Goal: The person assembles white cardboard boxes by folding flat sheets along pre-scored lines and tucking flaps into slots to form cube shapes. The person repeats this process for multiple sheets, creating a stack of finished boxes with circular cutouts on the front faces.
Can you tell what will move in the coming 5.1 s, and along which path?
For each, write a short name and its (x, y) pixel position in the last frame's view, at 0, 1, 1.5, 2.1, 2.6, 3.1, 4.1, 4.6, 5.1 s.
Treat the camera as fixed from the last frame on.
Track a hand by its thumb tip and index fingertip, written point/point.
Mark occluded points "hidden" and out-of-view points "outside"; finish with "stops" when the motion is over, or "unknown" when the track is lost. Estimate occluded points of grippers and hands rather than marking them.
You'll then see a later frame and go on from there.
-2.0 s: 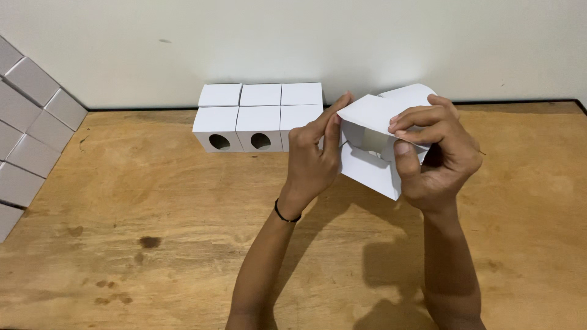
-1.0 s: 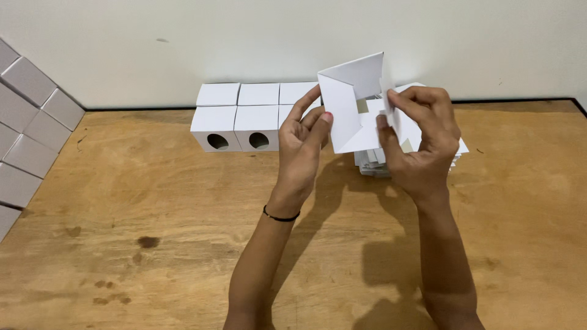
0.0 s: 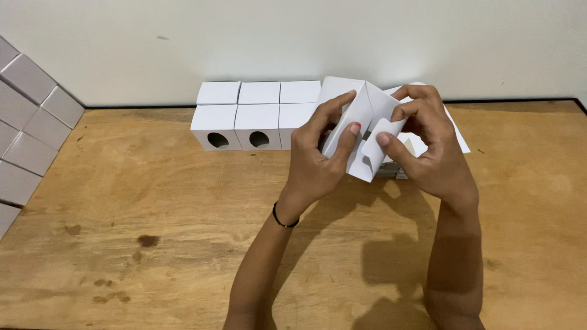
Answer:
white cardboard box with round cutout: (360, 126) (357, 115) (354, 110) (339, 100) (318, 99) (312, 97) (348, 100) (363, 110) (361, 117)
left hand: (355, 125)/(353, 96) (367, 145)/(337, 89) (378, 141)/(336, 98) (361, 133)/(312, 103) (337, 123)/(280, 104) (330, 120)/(274, 102) (369, 138)/(331, 98) (377, 146)/(344, 105) (353, 132)/(336, 91)
right hand: (380, 134)/(390, 126) (391, 118)/(398, 74) (392, 120)/(396, 86) (380, 121)/(382, 82) (373, 132)/(366, 84) (367, 129)/(361, 93) (384, 129)/(392, 76) (409, 123)/(409, 80) (393, 123)/(399, 80)

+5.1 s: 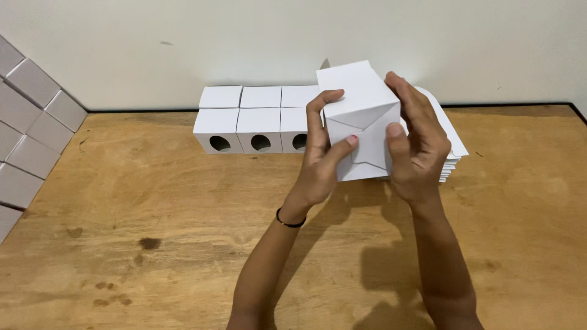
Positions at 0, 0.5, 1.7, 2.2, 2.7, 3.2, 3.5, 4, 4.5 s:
white cardboard box with round cutout: (360, 119) (347, 132) (348, 124) (346, 126) (350, 133) (350, 138) (351, 136) (350, 136) (354, 130)
left hand: (353, 134)/(337, 95) (346, 126)/(342, 86) (340, 114)/(333, 97) (337, 112)/(330, 94) (335, 112)/(330, 96) (336, 113)/(333, 98) (350, 122)/(335, 96) (342, 119)/(329, 103) (340, 113)/(326, 94)
right hand: (392, 125)/(397, 84) (349, 149)/(359, 126) (359, 141)/(373, 133) (352, 139)/(358, 124) (360, 139)/(353, 128) (360, 142)/(360, 136) (362, 138)/(361, 129) (360, 138)/(360, 128) (369, 135)/(374, 93)

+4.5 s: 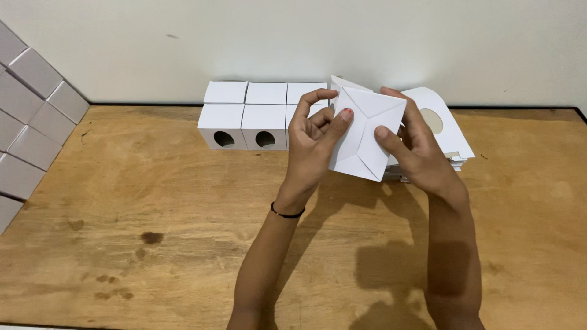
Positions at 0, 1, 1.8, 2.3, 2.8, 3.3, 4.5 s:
white cardboard box with round cutout: (364, 129) (383, 104) (407, 126) (385, 149) (369, 148) (373, 148) (364, 142)
left hand: (352, 112)/(337, 93) (376, 147)/(345, 76) (397, 171)/(348, 80) (377, 168)/(315, 64) (364, 158)/(285, 61) (364, 172)/(296, 70) (375, 164)/(309, 68)
right hand: (379, 135)/(384, 92) (378, 143)/(412, 95) (456, 103)/(469, 88) (405, 136)/(402, 125) (381, 148)/(371, 121) (388, 145)/(393, 159) (388, 140)/(386, 146)

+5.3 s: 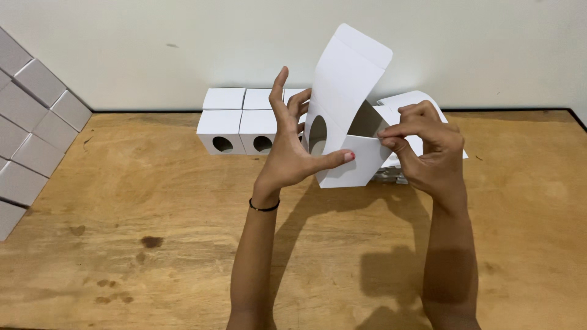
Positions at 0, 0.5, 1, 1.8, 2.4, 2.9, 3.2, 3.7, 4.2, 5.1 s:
white cardboard box with round cutout: (349, 142) (345, 143) (347, 174) (352, 172) (347, 174) (342, 177) (340, 176) (334, 180) (332, 180) (353, 163)
left hand: (352, 156)/(284, 71) (341, 157)/(285, 71) (326, 191)/(337, 95) (337, 178)/(350, 106) (329, 176)/(362, 128) (319, 176)/(363, 132) (319, 177)/(359, 130) (316, 179)/(352, 134) (312, 189)/(350, 128) (299, 131)/(338, 112)
right hand: (384, 133)/(384, 135) (384, 135)/(385, 135) (376, 133)/(381, 126) (369, 136)/(378, 123) (376, 144)/(377, 134) (383, 154)/(402, 178) (382, 157)/(407, 180) (369, 174)/(404, 181) (357, 172)/(373, 182) (395, 194)/(380, 109)

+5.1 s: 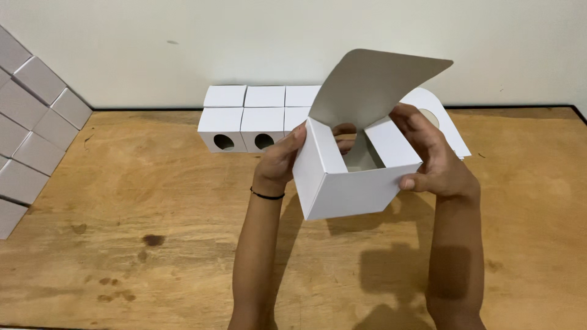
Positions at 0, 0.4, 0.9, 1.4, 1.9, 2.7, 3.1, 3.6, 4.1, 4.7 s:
white cardboard box with round cutout: (356, 160) (377, 163) (371, 151) (372, 158) (385, 151) (383, 143) (380, 142) (377, 143) (373, 147) (378, 147)
left hand: (301, 128)/(340, 109) (326, 131)/(343, 112) (317, 111)/(341, 121) (337, 139)/(335, 122) (360, 142)/(351, 119) (373, 155)/(375, 136) (376, 155)/(376, 145) (366, 142)/(359, 145) (349, 140)/(363, 141) (358, 142)/(359, 147)
right hand: (398, 192)/(383, 105) (418, 168)/(406, 112) (392, 168)/(399, 124) (462, 163)/(397, 102) (420, 136)/(407, 125) (388, 151)/(400, 142) (384, 153)/(392, 134) (380, 147)/(388, 143) (380, 142)/(384, 145) (382, 142)/(387, 146)

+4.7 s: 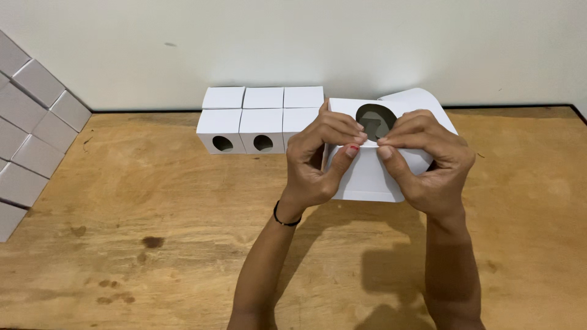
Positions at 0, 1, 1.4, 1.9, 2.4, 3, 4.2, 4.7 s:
white cardboard box with round cutout: (376, 148) (381, 150) (377, 149) (369, 144) (368, 142) (342, 133) (368, 144) (370, 147)
left hand: (356, 143)/(357, 148) (342, 139)/(359, 97) (359, 131)/(358, 119) (342, 127)/(344, 116) (344, 128)/(344, 116) (304, 100)/(312, 104) (348, 128)/(352, 105) (335, 129)/(351, 122)
right hand: (380, 143)/(385, 147) (391, 130)/(391, 134) (396, 134)/(395, 121) (405, 127)/(398, 119) (426, 119)/(397, 124) (376, 159)/(381, 100) (418, 125)/(391, 106) (407, 129)/(388, 122)

